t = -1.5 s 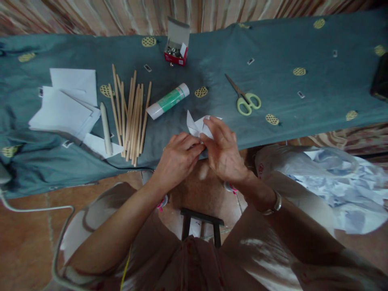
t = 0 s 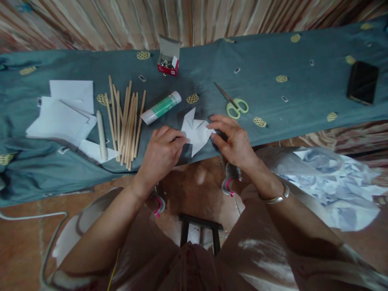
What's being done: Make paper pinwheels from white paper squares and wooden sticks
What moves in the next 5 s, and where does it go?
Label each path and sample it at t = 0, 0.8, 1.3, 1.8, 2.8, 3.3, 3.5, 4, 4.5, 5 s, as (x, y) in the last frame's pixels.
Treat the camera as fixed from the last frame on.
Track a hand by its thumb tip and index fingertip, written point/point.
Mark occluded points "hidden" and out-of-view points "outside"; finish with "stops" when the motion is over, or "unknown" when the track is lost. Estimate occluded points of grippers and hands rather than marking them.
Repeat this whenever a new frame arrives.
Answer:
white paper pinwheel: (197, 133) (192, 134) (192, 136) (191, 137) (191, 136) (191, 136) (191, 136) (188, 133) (188, 131) (184, 134)
left hand: (184, 143)/(188, 142) (187, 145)/(191, 144) (187, 146)/(193, 144) (189, 148)/(194, 146) (190, 148)/(194, 146) (189, 147)/(193, 147) (188, 147)/(192, 148) (168, 137)/(174, 132) (182, 135)/(170, 123) (190, 137)/(180, 125)
right hand: (213, 135)/(205, 130) (205, 140)/(199, 140) (199, 138)/(193, 131) (196, 137)/(191, 128) (196, 138)/(191, 131) (196, 141)/(189, 139) (197, 147)/(185, 138) (199, 145)/(188, 139) (200, 139)/(188, 132) (197, 150)/(185, 126)

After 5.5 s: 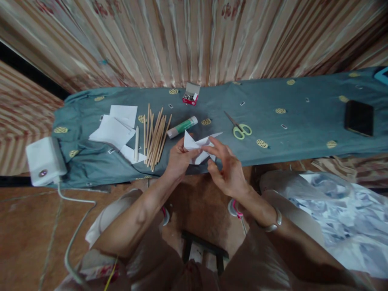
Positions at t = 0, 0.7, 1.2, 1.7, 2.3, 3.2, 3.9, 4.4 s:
white paper pinwheel: (200, 147) (207, 151) (210, 152) (209, 151) (206, 144) stops
left hand: (206, 149)/(196, 137) (212, 154)/(202, 140) (213, 156)/(204, 138) (215, 155)/(204, 139) (213, 149)/(207, 144) (208, 147)/(203, 141) stops
right hand: (208, 162)/(207, 137) (209, 154)/(213, 136) (207, 149)/(210, 141) (208, 151)/(209, 143) (207, 150)/(210, 141) (213, 145)/(216, 142) (215, 146)/(221, 133) (210, 152)/(210, 151)

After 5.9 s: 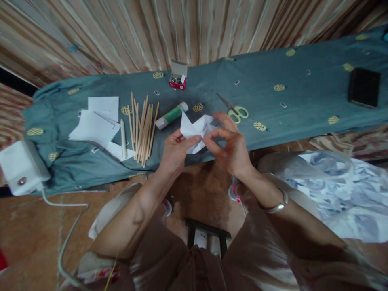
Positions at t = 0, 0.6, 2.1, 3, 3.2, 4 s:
right hand: (203, 139)/(205, 143) (205, 137)/(209, 137) (194, 144)/(200, 138) (210, 133)/(212, 138) (209, 134)/(211, 136) (215, 139)/(211, 135)

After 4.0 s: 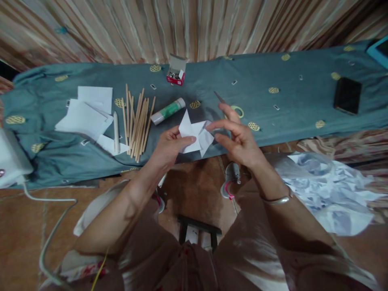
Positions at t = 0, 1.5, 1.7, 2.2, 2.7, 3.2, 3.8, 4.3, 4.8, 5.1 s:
white paper pinwheel: (197, 136) (199, 139) (199, 139) (199, 139) (199, 138) (199, 139) (200, 139) (192, 130) (184, 129) (181, 127)
left hand: (200, 139)/(196, 130) (205, 144)/(197, 130) (204, 145)/(197, 130) (205, 145)/(197, 131) (203, 146)/(197, 129) (204, 147)/(198, 130) (206, 146)/(199, 129) (195, 132)/(189, 125) (187, 131)/(182, 123) (182, 130)/(178, 122)
right hand: (211, 137)/(207, 132) (205, 146)/(205, 148) (206, 145)/(204, 146) (206, 145)/(205, 147) (207, 144)/(204, 146) (206, 145)/(205, 147) (203, 144)/(205, 146) (207, 124)/(204, 129) (188, 128)/(189, 132) (184, 125)/(188, 128)

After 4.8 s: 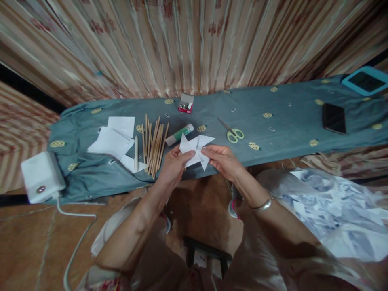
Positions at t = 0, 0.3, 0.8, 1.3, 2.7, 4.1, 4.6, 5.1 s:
white paper pinwheel: (197, 150) (194, 149) (189, 146) (180, 145) (167, 142) (197, 140) stops
left hand: (200, 152)/(195, 146) (196, 152)/(191, 145) (192, 149)/(185, 142) (183, 146)/(176, 141) (167, 142)/(165, 139) (201, 140)/(195, 134) stops
right hand: (201, 150)/(200, 153) (198, 148)/(200, 150) (194, 147)/(196, 148) (206, 133)/(203, 138) (185, 116)/(182, 118) (202, 142)/(201, 143) stops

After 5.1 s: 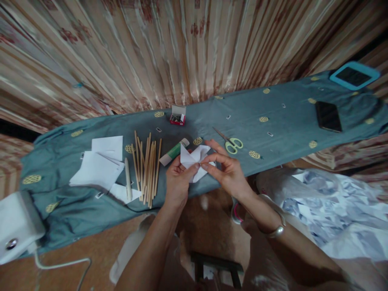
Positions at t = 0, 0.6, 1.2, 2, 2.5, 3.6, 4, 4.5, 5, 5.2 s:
white paper pinwheel: (198, 162) (197, 162) (198, 162) (200, 163) (202, 164) (205, 166) stops
left hand: (202, 163)/(193, 154) (202, 163)/(193, 154) (204, 165)/(193, 151) (204, 166)/(195, 155) (206, 167)/(199, 161) (208, 167)/(202, 164) stops
right hand: (202, 165)/(201, 165) (202, 166)/(201, 166) (202, 165)/(202, 166) (203, 166)/(208, 142) (205, 165)/(209, 147) (206, 169)/(211, 151) (206, 169)/(211, 151) (206, 167)/(211, 154) stops

